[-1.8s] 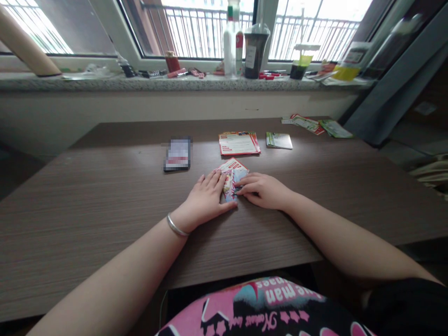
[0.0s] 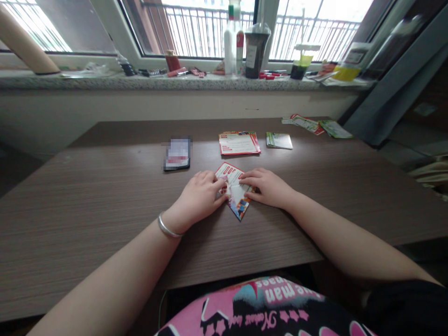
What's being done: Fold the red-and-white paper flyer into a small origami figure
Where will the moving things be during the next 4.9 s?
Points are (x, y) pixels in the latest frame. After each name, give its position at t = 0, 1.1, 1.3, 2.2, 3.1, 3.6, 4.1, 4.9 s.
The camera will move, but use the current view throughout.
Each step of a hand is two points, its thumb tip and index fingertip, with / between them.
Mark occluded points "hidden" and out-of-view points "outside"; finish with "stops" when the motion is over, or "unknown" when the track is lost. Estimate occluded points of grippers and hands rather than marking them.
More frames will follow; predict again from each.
red-and-white folded paper flyer: (235, 189) (235, 187) (235, 186) (234, 186) (233, 184) (233, 184) (233, 183) (232, 176)
left hand: (229, 196)/(226, 187) (222, 180)/(225, 177) (226, 188)/(228, 186) (226, 198)/(230, 191) (216, 194)/(222, 187) (217, 192)/(221, 184) (216, 193)/(219, 186) (213, 187)/(208, 190)
right hand: (245, 195)/(239, 183) (247, 193)/(238, 182) (247, 191)/(240, 182) (249, 195)/(240, 187) (254, 187)/(248, 188) (256, 191)/(246, 187) (254, 190)/(252, 193) (256, 184)/(254, 185)

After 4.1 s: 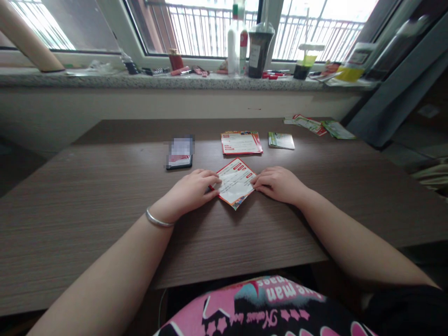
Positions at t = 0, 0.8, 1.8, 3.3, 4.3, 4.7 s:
red-and-white folded paper flyer: (235, 182) (235, 175) (236, 174) (233, 174) (230, 177) (231, 173)
left hand: (219, 192)/(222, 185) (215, 185)/(210, 188) (224, 180)/(214, 176) (224, 190)/(230, 189) (229, 205)/(233, 196) (234, 199)/(231, 200)
right hand: (256, 189)/(254, 192) (258, 183)/(256, 184) (243, 180)/(248, 172) (254, 184)/(251, 186) (247, 192)/(246, 194) (247, 193)/(246, 196)

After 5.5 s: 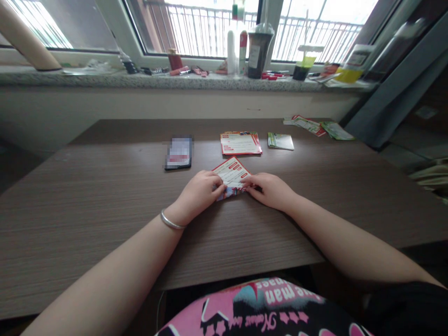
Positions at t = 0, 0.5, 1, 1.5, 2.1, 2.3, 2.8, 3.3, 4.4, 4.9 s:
left hand: (227, 186)/(222, 191) (224, 182)/(219, 187) (222, 181)/(217, 185) (221, 180)/(218, 184) (225, 190)/(227, 190) (222, 192)/(225, 192) (222, 189)/(229, 184) (230, 191)/(234, 185) (235, 193)/(239, 182) (237, 195)/(242, 182)
right hand: (247, 189)/(241, 185) (247, 189)/(238, 189) (245, 188)/(238, 187) (245, 189)/(237, 187) (245, 186)/(238, 184) (245, 186)/(238, 184) (247, 184)/(239, 182) (249, 183)/(243, 184) (252, 184)/(246, 184) (255, 184)/(250, 185)

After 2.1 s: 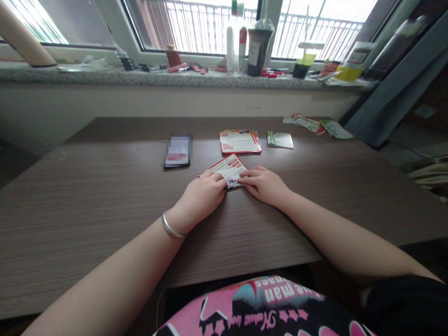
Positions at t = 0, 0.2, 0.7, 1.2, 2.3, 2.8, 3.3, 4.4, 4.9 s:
left hand: (224, 189)/(226, 189) (221, 191)/(223, 191) (220, 187)/(228, 183) (229, 190)/(233, 184) (234, 192)/(238, 181) (237, 194)/(241, 181) (238, 199)/(243, 183) stops
right hand: (244, 185)/(237, 183) (244, 185)/(237, 183) (246, 183)/(238, 181) (248, 182)/(242, 183) (251, 182)/(245, 183) (254, 182)/(249, 184) (252, 186)/(247, 185) (260, 184)/(253, 186) (266, 184)/(260, 185)

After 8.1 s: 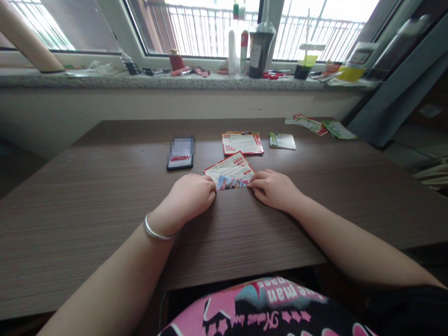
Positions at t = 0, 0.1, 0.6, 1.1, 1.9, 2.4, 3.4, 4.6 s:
red-and-white folded paper flyer: (230, 173) (231, 173) (237, 181) (234, 193) (241, 180) (243, 178) (256, 180) (258, 180)
right hand: (253, 189)/(248, 189) (253, 188)/(248, 187) (251, 190)/(243, 190) (251, 195)/(245, 194) (249, 206)/(244, 188) (252, 195)/(247, 195) (258, 186)/(261, 192) (259, 181)/(263, 184)

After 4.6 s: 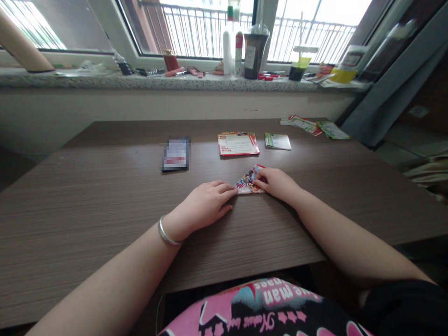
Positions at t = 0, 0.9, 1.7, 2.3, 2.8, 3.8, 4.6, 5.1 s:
red-and-white folded paper flyer: (253, 181) (254, 178) (253, 179) (253, 179) (253, 179) (240, 172) stops
right hand: (254, 182)/(258, 185) (243, 187)/(248, 187) (243, 187)/(249, 187) (242, 186)/(248, 187) (243, 187)/(249, 187) (244, 184)/(240, 182) (242, 193)/(235, 191) (242, 191)/(237, 191)

